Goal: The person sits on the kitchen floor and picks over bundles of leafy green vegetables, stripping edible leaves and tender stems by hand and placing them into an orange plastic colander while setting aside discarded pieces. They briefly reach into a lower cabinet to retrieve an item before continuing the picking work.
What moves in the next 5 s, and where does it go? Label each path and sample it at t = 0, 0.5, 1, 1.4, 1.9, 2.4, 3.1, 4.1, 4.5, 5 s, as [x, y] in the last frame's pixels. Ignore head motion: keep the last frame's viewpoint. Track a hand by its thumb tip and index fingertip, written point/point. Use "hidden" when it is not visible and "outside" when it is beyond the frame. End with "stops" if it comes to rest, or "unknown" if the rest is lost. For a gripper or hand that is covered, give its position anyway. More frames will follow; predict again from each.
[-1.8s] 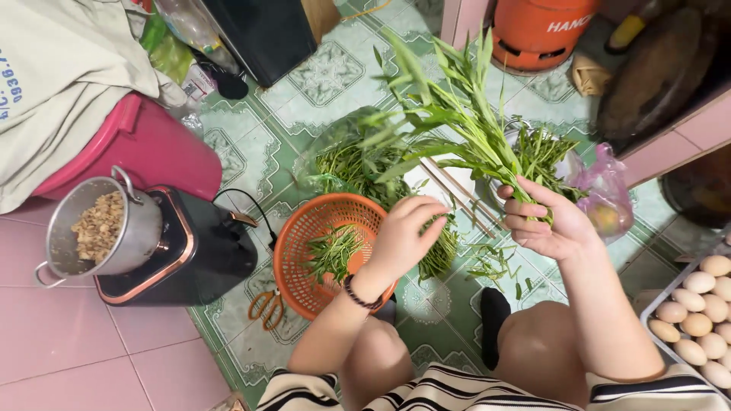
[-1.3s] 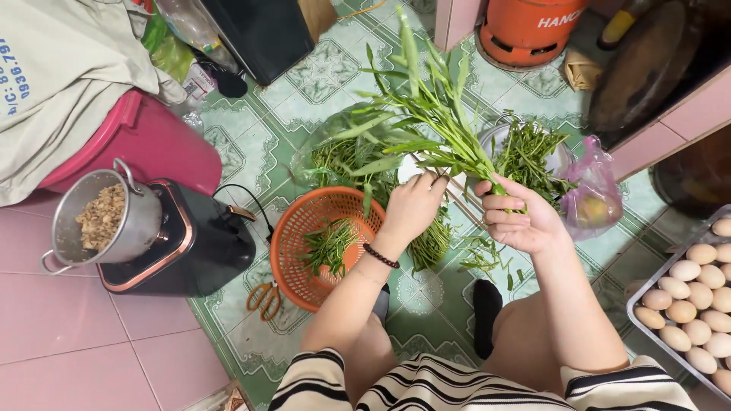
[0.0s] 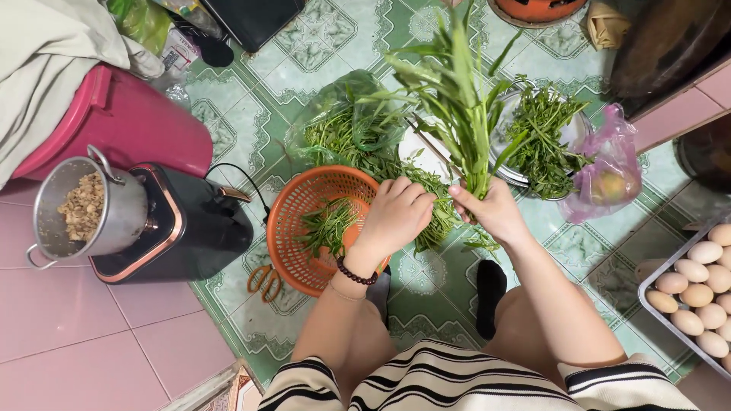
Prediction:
bunch of leafy water spinach: [466, 114] [465, 114] [463, 121] [513, 117] [449, 142] [432, 142] [476, 116] [466, 118] [452, 124] [454, 123]
left hand: [431, 208]/[432, 199] [386, 182]/[387, 185] [440, 190]/[442, 190] [470, 221]/[465, 203] [447, 182]/[453, 186] [437, 179]/[437, 178] [406, 172]/[414, 173] [407, 184]/[410, 173] [414, 191]/[414, 179] [416, 189]/[413, 181]
right hand: [453, 188]/[460, 196] [449, 192]/[462, 195] [451, 186]/[455, 194] [505, 156]/[487, 165] [470, 188]/[454, 199] [451, 191]/[446, 193] [474, 167]/[463, 166] [477, 182]/[479, 179] [468, 189]/[473, 187] [470, 188]/[469, 184]

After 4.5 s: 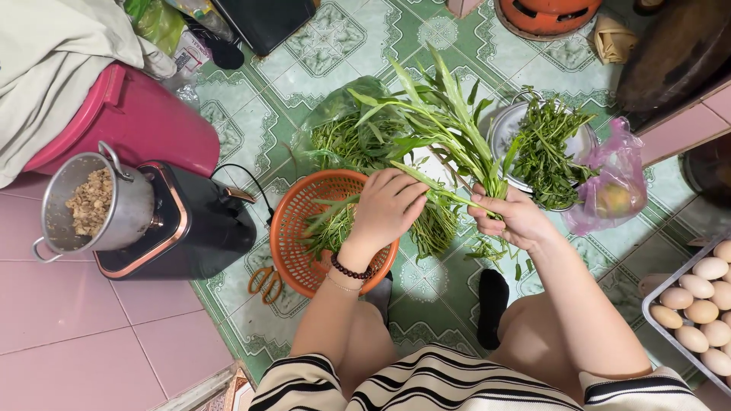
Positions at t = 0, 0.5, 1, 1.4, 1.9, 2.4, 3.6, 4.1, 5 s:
bunch of leafy water spinach: [463, 135] [464, 134] [470, 135] [429, 164] [454, 141] [460, 139] [514, 123] [439, 140] [485, 125]
left hand: [424, 199]/[424, 187] [425, 197]/[423, 189] [402, 180]/[407, 178] [445, 215]/[460, 202] [445, 218]/[444, 212] [392, 190]/[392, 191] [487, 235]/[489, 227] [437, 192]/[437, 184] [428, 198]/[430, 189]
right hand: [477, 198]/[482, 197] [479, 197]/[478, 194] [484, 193]/[483, 192] [472, 204]/[467, 210] [460, 206]/[464, 205] [463, 199]/[471, 203] [531, 171]/[509, 185] [478, 179]/[479, 203] [471, 178]/[470, 179]

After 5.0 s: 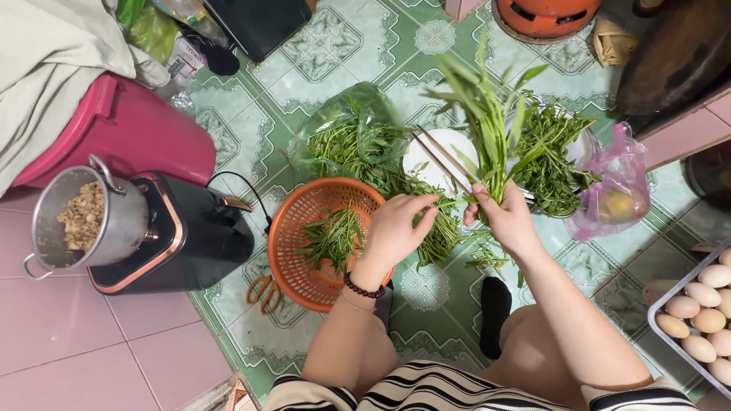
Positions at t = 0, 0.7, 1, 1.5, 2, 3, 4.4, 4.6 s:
bunch of leafy water spinach: [489, 135] [468, 140] [484, 129] [499, 133] [440, 161] [441, 226] [497, 118] [489, 121]
left hand: [433, 210]/[434, 200] [451, 210]/[447, 200] [444, 202]/[443, 200] [459, 216]/[457, 206] [451, 217]/[458, 207] [396, 181]/[399, 178] [449, 205]/[445, 193] [467, 217]/[463, 214]
right hand: [475, 187]/[474, 188] [466, 197]/[466, 192] [491, 179]/[486, 185] [524, 166]/[498, 181] [474, 202]/[467, 213] [477, 221]/[485, 230] [507, 173]/[492, 174] [503, 174]/[487, 176]

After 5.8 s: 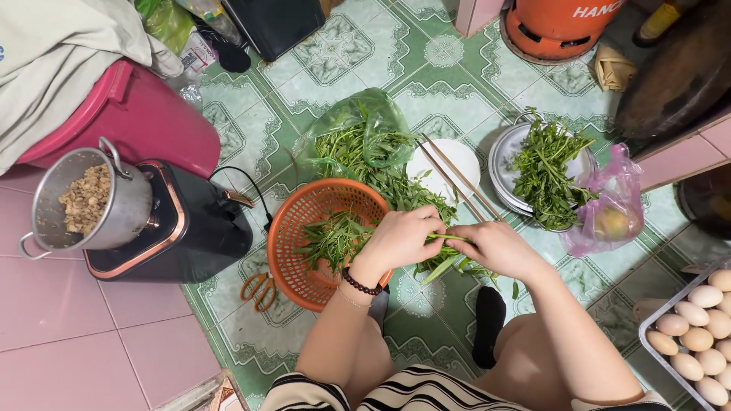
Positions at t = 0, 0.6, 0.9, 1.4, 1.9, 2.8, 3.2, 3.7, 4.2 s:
bunch of leafy water spinach: [448, 249] [456, 228] [507, 138] [526, 142] [527, 137] [533, 135] [450, 208] [448, 238] [444, 243]
left hand: [441, 241]/[438, 234] [398, 189]/[397, 183] [447, 222]/[446, 214] [478, 245]/[476, 236] [461, 230]/[465, 227] [391, 218]/[383, 210] [413, 203]/[413, 194] [432, 222]/[431, 214] [429, 212]/[431, 210]
right hand: [450, 246]/[450, 240] [493, 218]/[489, 218] [529, 178]/[515, 184] [540, 184]/[528, 183] [538, 194]/[527, 194] [558, 172]/[547, 166] [482, 213]/[474, 204] [465, 243]/[475, 248] [464, 237]/[468, 242]

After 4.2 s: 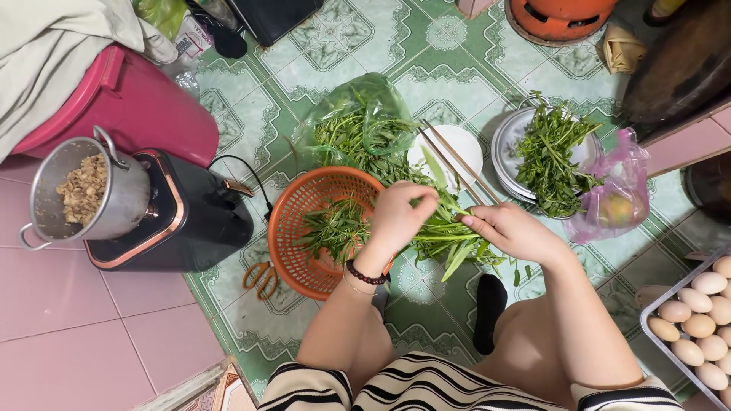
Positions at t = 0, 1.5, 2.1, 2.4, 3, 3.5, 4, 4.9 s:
bunch of leafy water spinach: [445, 228] [450, 218] [441, 228] [443, 212] [455, 206] [476, 178] [464, 174] [456, 174]
left hand: [431, 197]/[432, 195] [418, 197]/[420, 197] [433, 217]/[432, 211] [349, 169]/[348, 165] [434, 205]/[437, 197] [438, 211]/[437, 205] [462, 224]/[464, 215] [461, 223]/[457, 217]
right hand: [466, 222]/[470, 228] [474, 203]/[473, 209] [452, 224]/[467, 231] [474, 197]/[477, 216] [476, 190]/[482, 210] [509, 171]/[495, 190] [492, 172]/[493, 192] [481, 179]/[480, 190]

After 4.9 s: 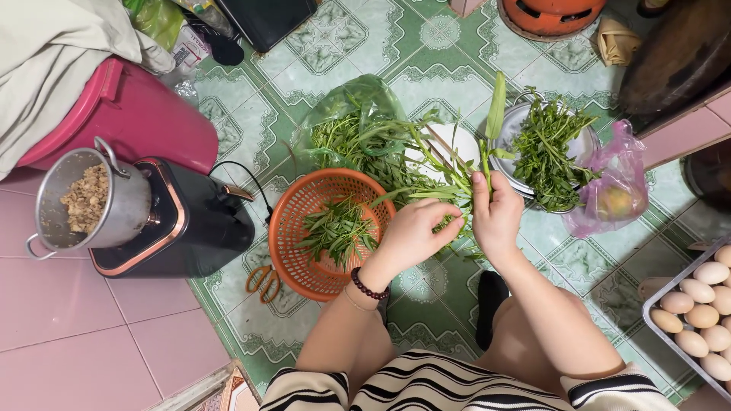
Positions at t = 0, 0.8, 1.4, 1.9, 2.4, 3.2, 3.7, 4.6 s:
bunch of leafy water spinach: [451, 171] [469, 161] [430, 179] [427, 175] [463, 157] [432, 178] [452, 174] [441, 199]
left hand: [457, 220]/[453, 215] [392, 212]/[388, 203] [454, 214]/[469, 198] [454, 216]/[461, 204] [416, 209]/[415, 200] [453, 211]/[461, 200] [457, 206]/[455, 199] [414, 206]/[414, 197]
right hand: [476, 176]/[476, 187] [503, 166]/[494, 180] [472, 194]/[471, 206] [471, 187]/[468, 207] [497, 170]/[482, 195] [466, 185]/[467, 212] [476, 180]/[464, 205] [476, 193]/[484, 213]

